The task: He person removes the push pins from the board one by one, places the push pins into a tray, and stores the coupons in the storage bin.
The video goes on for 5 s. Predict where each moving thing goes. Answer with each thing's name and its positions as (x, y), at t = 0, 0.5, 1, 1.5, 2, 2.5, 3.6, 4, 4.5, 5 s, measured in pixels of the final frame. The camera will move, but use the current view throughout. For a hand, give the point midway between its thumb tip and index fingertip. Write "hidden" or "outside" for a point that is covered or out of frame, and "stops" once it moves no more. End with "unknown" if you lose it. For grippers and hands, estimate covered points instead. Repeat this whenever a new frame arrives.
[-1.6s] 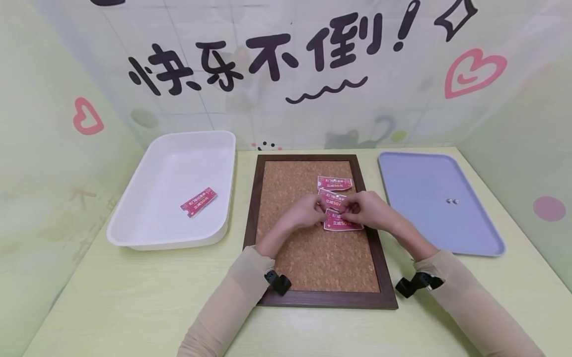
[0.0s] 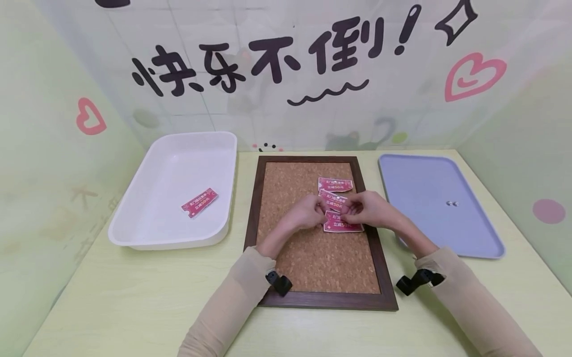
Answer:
pink coupon: (342, 224) (335, 211) (319, 200) (296, 190) (271, 185) (245, 182) (204, 189) (198, 192) (198, 197) (199, 200)
silver push pin: (341, 217) (355, 205) (365, 197) (375, 190) (380, 184) (389, 183) (437, 184) (448, 193) (454, 204) (453, 208)
left hand: (329, 219) (321, 207) (305, 197) (281, 188) (253, 186) (229, 185) (188, 192) (182, 196) (183, 200) (183, 204)
right hand: (346, 218) (358, 208) (368, 199) (380, 194) (385, 188) (396, 185) (443, 188) (453, 195) (462, 204) (460, 208)

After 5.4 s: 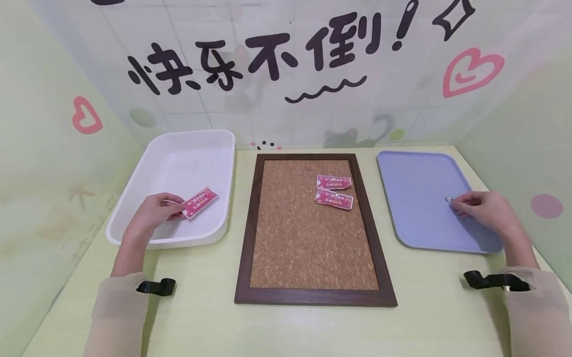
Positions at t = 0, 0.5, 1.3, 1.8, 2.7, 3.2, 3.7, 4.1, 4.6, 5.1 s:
left hand: (182, 205) (179, 203) (181, 192) (197, 189) (242, 192) (262, 190) (280, 191) (292, 191) (305, 192) (312, 190)
right hand: (458, 205) (461, 201) (452, 189) (434, 186) (405, 185) (384, 181) (362, 182) (348, 185) (339, 192) (341, 195)

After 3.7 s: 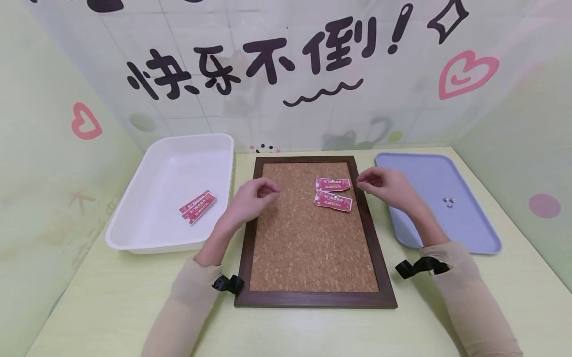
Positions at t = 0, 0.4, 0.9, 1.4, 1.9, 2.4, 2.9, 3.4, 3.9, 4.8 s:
silver push pin: (335, 196) (335, 196) (335, 196) (336, 197) (336, 197) (336, 197) (336, 196) (335, 196) (335, 196) (341, 185)
left hand: (279, 194) (291, 193) (304, 194) (311, 192) (315, 194) (316, 195) (317, 196) (318, 197) (317, 198) (311, 189)
right hand: (361, 184) (347, 187) (338, 194) (339, 197) (339, 196) (339, 197) (338, 197) (339, 197) (340, 197) (345, 186)

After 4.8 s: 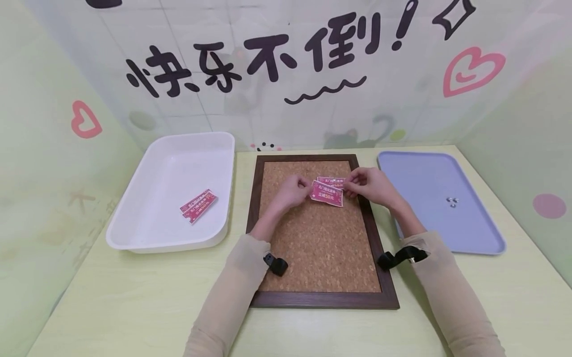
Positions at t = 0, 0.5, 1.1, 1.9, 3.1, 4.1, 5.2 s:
pink coupon: (326, 193) (319, 189) (307, 186) (272, 185) (223, 184) (203, 195) (204, 200)
silver push pin: (343, 184) (346, 180) (352, 176) (372, 177) (417, 181) (445, 194) (444, 204)
left hand: (313, 188) (304, 186) (290, 185) (254, 185) (202, 190) (183, 201) (186, 208)
right hand: (347, 185) (347, 181) (353, 179) (375, 181) (421, 184) (451, 195) (454, 203)

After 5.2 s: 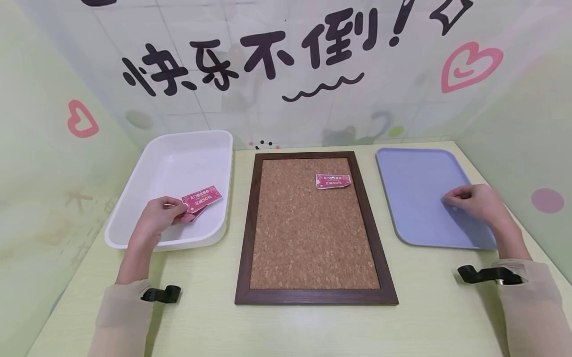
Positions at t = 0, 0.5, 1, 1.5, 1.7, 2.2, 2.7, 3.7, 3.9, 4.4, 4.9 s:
left hand: (185, 206) (183, 207) (179, 204) (181, 194) (185, 190) (203, 184) (231, 180) (283, 177) (290, 177) (305, 177) (310, 180)
right hand: (452, 200) (453, 198) (453, 192) (444, 185) (438, 183) (421, 178) (404, 176) (362, 172) (352, 172) (339, 173) (337, 177)

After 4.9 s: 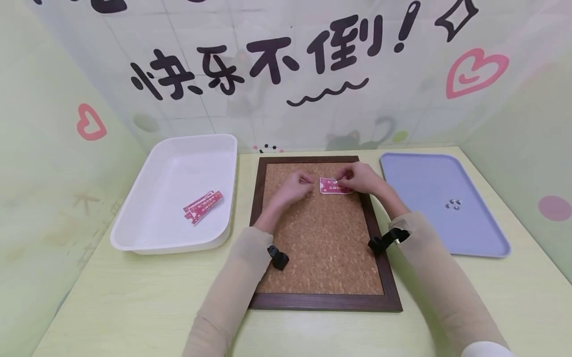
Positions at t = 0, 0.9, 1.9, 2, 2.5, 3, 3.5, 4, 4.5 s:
pink coupon: (336, 185) (337, 185) (337, 185) (336, 185) (336, 185) (334, 189) (325, 185) (306, 181) (277, 176)
silver push pin: (337, 181) (338, 181) (338, 181) (337, 181) (339, 179) (347, 179) (357, 177) (368, 176) (382, 174)
left hand: (314, 184) (324, 182) (319, 187) (319, 186) (319, 187) (319, 190) (310, 184) (289, 182) (258, 179)
right hand: (341, 181) (341, 181) (342, 181) (341, 181) (343, 180) (350, 179) (362, 179) (371, 179) (387, 177)

